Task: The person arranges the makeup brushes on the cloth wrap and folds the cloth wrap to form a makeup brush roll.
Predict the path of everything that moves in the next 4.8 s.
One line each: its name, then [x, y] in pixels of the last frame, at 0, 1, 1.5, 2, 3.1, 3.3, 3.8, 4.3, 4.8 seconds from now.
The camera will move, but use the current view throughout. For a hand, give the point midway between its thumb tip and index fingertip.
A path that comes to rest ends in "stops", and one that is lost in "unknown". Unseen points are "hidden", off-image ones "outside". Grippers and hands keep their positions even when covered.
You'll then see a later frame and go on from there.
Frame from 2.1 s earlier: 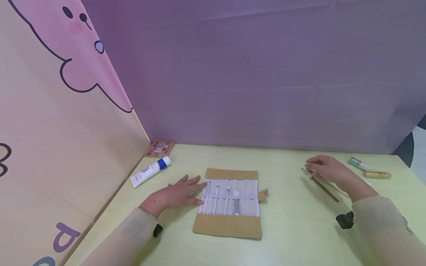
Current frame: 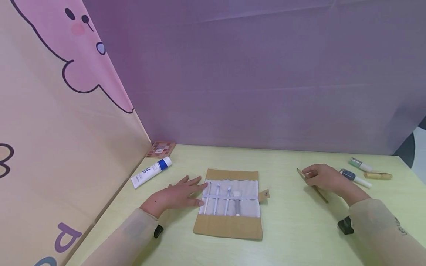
gold-handled makeup brush: [313, 185] [294, 178] [274, 172] [256, 174] [247, 188] [246, 193] [245, 202] stops
right hand: [295, 175] [281, 166] [265, 162] [249, 165] [237, 173] [236, 176] [235, 186] [247, 171] [281, 162]

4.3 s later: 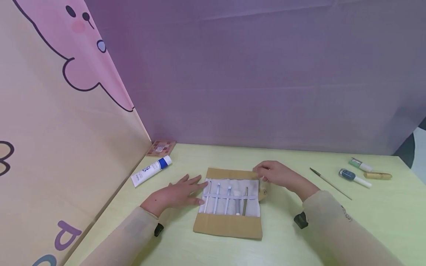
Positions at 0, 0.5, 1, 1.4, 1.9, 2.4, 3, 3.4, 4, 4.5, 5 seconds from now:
thin pale makeup brush with dark tip: [331, 183] [330, 183] [330, 183] [329, 183] [327, 185] [328, 186] [324, 184] [324, 183] [317, 180] [299, 173] [275, 170]
right hand: [247, 170] [281, 162] [301, 166] [308, 171] [314, 178] [312, 178] [307, 178] [307, 177] [301, 171] [286, 159] [267, 154]

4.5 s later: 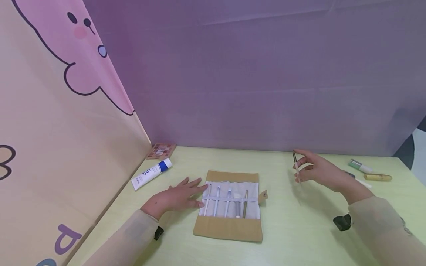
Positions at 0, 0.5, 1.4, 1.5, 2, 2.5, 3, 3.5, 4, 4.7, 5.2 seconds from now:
thin pale makeup brush with dark tip: [298, 174] [274, 172] [254, 180] [254, 180] [254, 185] [253, 199] [253, 201] stops
right hand: [286, 161] [267, 156] [247, 166] [247, 167] [247, 172] [248, 184] [247, 181] [248, 187] [247, 188] [256, 187] [257, 181]

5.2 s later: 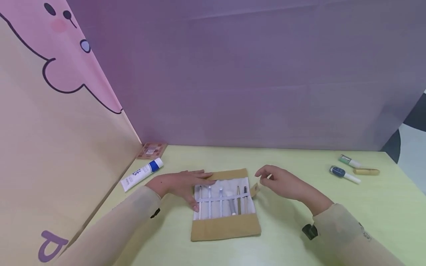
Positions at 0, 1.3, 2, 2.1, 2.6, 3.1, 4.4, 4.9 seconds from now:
tan cloth brush wrap with white lining: [224, 203] [239, 195] [245, 191] stops
gold-handled makeup brush: [239, 200] [248, 183] [249, 176] [248, 177] [248, 178] [248, 180] [250, 186] [250, 186]
thin pale makeup brush with dark tip: [246, 201] [251, 180] [249, 172] [249, 173] [248, 173] [249, 176] [250, 182] [250, 182]
left hand: [202, 195] [211, 196] [212, 213] [212, 214] [211, 210] [210, 208] [210, 196] [217, 191]
right hand: [250, 179] [229, 220] [253, 211] [255, 211] [259, 210] [262, 207] [263, 198] [259, 195]

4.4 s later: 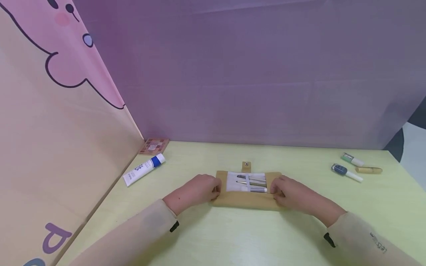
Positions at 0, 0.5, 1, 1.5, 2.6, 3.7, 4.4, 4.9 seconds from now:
tan cloth brush wrap with white lining: [248, 191] [248, 191] [247, 192] [247, 192] [248, 196] [248, 203] stops
gold-handled makeup brush: [252, 183] [252, 183] [251, 184] [250, 186] [251, 193] hidden hidden hidden
thin pale makeup brush with dark tip: [252, 180] [252, 180] [251, 180] [250, 180] [250, 188] hidden hidden hidden
left hand: [211, 192] [218, 188] [221, 194] [224, 206] [221, 206] [214, 193] [213, 193] [222, 199]
right hand: [265, 195] [261, 192] [256, 202] [257, 203] [262, 205] [256, 194] [256, 196] [248, 190]

